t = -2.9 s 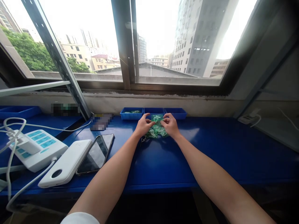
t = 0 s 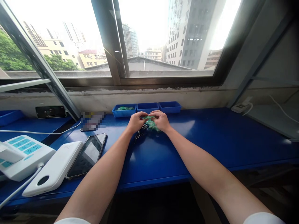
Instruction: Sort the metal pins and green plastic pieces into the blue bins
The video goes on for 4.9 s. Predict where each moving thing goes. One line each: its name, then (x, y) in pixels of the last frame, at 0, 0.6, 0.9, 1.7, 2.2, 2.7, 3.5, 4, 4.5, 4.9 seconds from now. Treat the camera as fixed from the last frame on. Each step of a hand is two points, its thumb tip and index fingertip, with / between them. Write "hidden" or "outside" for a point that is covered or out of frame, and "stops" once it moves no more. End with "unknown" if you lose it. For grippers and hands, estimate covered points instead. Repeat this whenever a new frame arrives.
green plastic piece: (149, 118) (130, 108) (126, 108) hidden hidden hidden hidden hidden hidden hidden
green plastic piece: hidden (147, 121) (147, 121) (147, 121) (151, 122) (147, 120) (149, 115) (123, 105) stops
left hand: (149, 118)/(149, 117) (129, 109)/(128, 109) (134, 109)/(128, 104) (146, 121)/(146, 119) (148, 123)/(148, 120) (146, 120)/(148, 117) (146, 116)/(145, 111) (132, 107)/(125, 102) (139, 116)/(138, 113) (147, 123)/(146, 120)
right hand: (151, 117)/(148, 116) (152, 118)/(150, 115) (152, 119)/(150, 117) (150, 122)/(152, 119) (149, 128)/(151, 122) (151, 119)/(149, 119) (154, 114)/(153, 114) (152, 118)/(151, 118) (153, 120)/(153, 116) (151, 122)/(152, 119)

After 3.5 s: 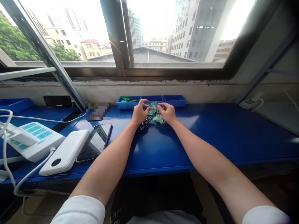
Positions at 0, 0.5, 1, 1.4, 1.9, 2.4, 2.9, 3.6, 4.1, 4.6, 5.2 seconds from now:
green plastic piece: (153, 107) (127, 96) (126, 98) (126, 98) (126, 98) (126, 98) (126, 98) hidden hidden hidden hidden
green plastic piece: hidden (151, 112) (151, 112) (151, 112) (153, 112) (154, 107) (154, 106) (130, 90) (126, 97) stops
left hand: (150, 108)/(149, 103) (135, 99)/(129, 94) (142, 108)/(141, 105) (151, 115)/(150, 112) (151, 115)/(151, 113) (151, 108)/(153, 109) (150, 108)/(151, 104) (136, 96)/(130, 90) (141, 106)/(140, 103) (150, 112)/(147, 111) (154, 129)/(148, 111)
right hand: (157, 106)/(156, 106) (156, 110)/(154, 111) (156, 113)/(157, 109) (154, 115)/(155, 112) (154, 115)/(155, 112) (157, 110)/(156, 107) (157, 109)/(157, 109) (157, 112)/(155, 111) (156, 113)/(156, 110) (152, 118)/(154, 113) (156, 117)/(159, 115)

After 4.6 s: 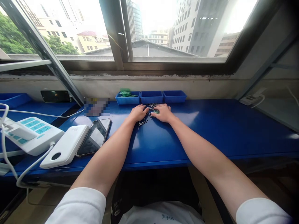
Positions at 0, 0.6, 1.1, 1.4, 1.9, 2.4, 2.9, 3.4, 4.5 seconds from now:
green plastic piece: (156, 113) (155, 113) (155, 110) (154, 107) (154, 106) (142, 100) (128, 95) (126, 95) (126, 93)
left hand: (149, 108)/(147, 107) (153, 124)/(148, 107) (156, 113)/(153, 108) (154, 110)/(152, 104) (152, 107)/(151, 105) (139, 98)/(139, 97) (137, 99)/(130, 93) (134, 97)/(131, 94) (141, 102)/(133, 95)
right hand: (152, 113)/(153, 109) (155, 113)/(158, 110) (154, 112)/(155, 108) (154, 108)/(154, 105) (157, 106)/(157, 106) (157, 105)/(157, 101) (156, 107)/(156, 103) (156, 108)/(155, 104) (149, 115)/(153, 115)

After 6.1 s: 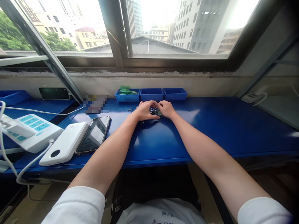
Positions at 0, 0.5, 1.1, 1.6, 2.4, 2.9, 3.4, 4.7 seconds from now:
green plastic piece: (158, 114) (158, 114) (159, 108) (155, 103) (129, 92) stops
left hand: (158, 118)/(158, 106) (161, 118)/(161, 112) (159, 106)/(160, 108) (152, 98)/(152, 100) (128, 92)/(126, 92) (137, 98)/(128, 92) (137, 100)/(128, 93) (156, 108)/(151, 103)
right hand: (155, 103)/(157, 109) (161, 100)/(161, 105) (160, 98)/(160, 105) (155, 105)/(155, 104) (157, 105)/(157, 104) (158, 106)/(157, 105) (156, 109)/(157, 107) (155, 110)/(156, 108)

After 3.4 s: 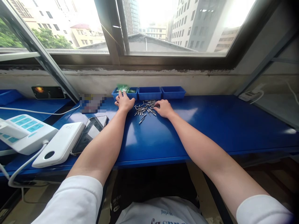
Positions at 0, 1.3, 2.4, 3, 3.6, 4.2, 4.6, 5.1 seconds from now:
metal pin: hidden hidden (153, 102) (169, 90) (174, 88) (175, 89) hidden hidden
pile of metal pins: (146, 109) (151, 109) (153, 111) (152, 108) stops
left hand: (135, 99)/(126, 91) (154, 107)/(149, 101) (151, 104)/(153, 104) (146, 102)/(144, 100) (144, 103)/(141, 102) (143, 104)/(138, 105) stops
right hand: (155, 108)/(155, 106) (153, 109)/(154, 107) (154, 102)/(154, 103) (167, 99)/(169, 91) (170, 100)/(173, 90) (170, 101)/(174, 91) stops

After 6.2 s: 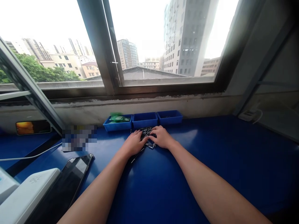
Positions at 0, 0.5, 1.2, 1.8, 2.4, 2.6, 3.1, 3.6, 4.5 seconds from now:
metal pin: hidden hidden (150, 125) (156, 120) hidden hidden hidden hidden hidden
left hand: (148, 137)/(144, 132) (148, 136)/(146, 129) (144, 130)/(146, 132) (139, 128)/(139, 123) (140, 131)/(138, 131) (142, 132)/(140, 131) (150, 140)/(147, 131) (148, 157)/(142, 132) (150, 134)/(151, 133)
right hand: (149, 136)/(149, 136) (150, 131)/(151, 134) (151, 123)/(150, 130) (161, 116)/(157, 121) (161, 122)/(164, 117) (163, 128)/(160, 128) (159, 133)/(158, 134) (157, 131)/(157, 133) (149, 128)/(154, 135)

